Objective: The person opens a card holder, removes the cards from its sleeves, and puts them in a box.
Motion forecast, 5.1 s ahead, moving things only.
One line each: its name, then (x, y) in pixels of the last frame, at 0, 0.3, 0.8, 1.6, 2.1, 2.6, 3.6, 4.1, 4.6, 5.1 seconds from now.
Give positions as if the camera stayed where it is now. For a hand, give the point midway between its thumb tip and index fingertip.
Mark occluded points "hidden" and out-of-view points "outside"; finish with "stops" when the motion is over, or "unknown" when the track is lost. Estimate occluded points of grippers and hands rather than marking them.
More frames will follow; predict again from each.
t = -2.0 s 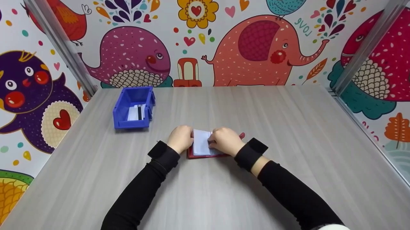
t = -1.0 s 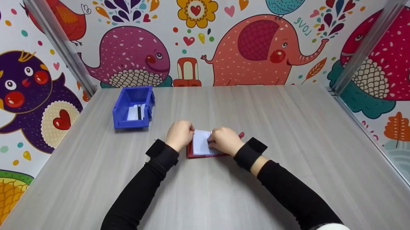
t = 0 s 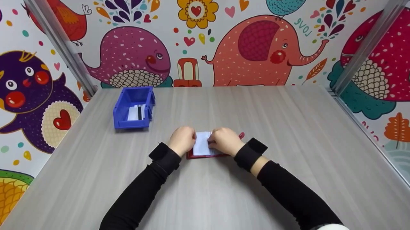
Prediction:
right hand: (209, 147) (209, 147) (209, 148) (216, 139) (222, 136) (226, 137) stops

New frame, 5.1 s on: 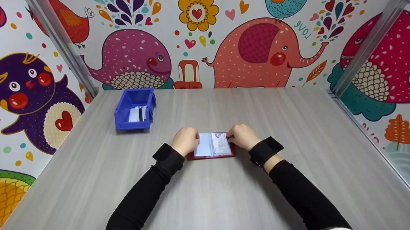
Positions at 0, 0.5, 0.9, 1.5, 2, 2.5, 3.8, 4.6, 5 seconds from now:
white printed card: (220, 143) (220, 143) (220, 143) (220, 143) (220, 143) (220, 144) (218, 143) (211, 141) (207, 140)
left hand: (197, 143) (205, 143) (209, 146) (206, 145) (207, 144) (213, 149) (210, 150) (197, 146) (193, 145)

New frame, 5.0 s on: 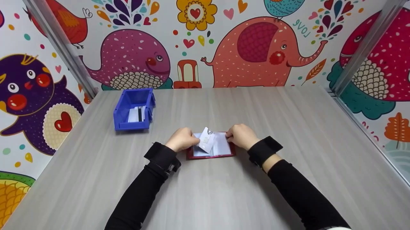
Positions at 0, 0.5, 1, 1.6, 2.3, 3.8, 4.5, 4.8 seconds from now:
white printed card: (206, 140) (199, 132) (188, 122) (171, 110) (154, 102) (138, 107) (139, 111) (139, 111)
left hand: (192, 145) (184, 137) (175, 128) (160, 119) (143, 111) (128, 116) stops

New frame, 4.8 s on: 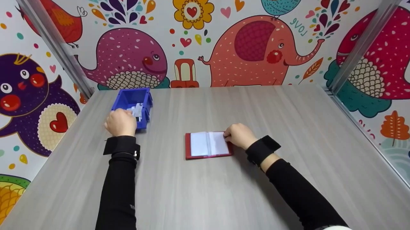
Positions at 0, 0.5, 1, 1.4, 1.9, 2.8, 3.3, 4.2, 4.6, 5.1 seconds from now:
left hand: (128, 116) (145, 113) (169, 120) (183, 133) (189, 143) (190, 145) (190, 146) (190, 146) (189, 146) (187, 143)
right hand: (224, 140) (224, 141) (225, 142) (225, 141) (225, 141) (224, 139) (225, 141) (216, 146) (217, 145) (209, 147)

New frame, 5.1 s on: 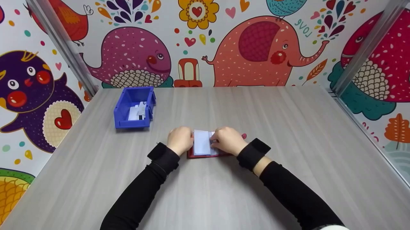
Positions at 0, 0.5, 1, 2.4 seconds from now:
right hand: (211, 147) (211, 147) (211, 146) (234, 134)

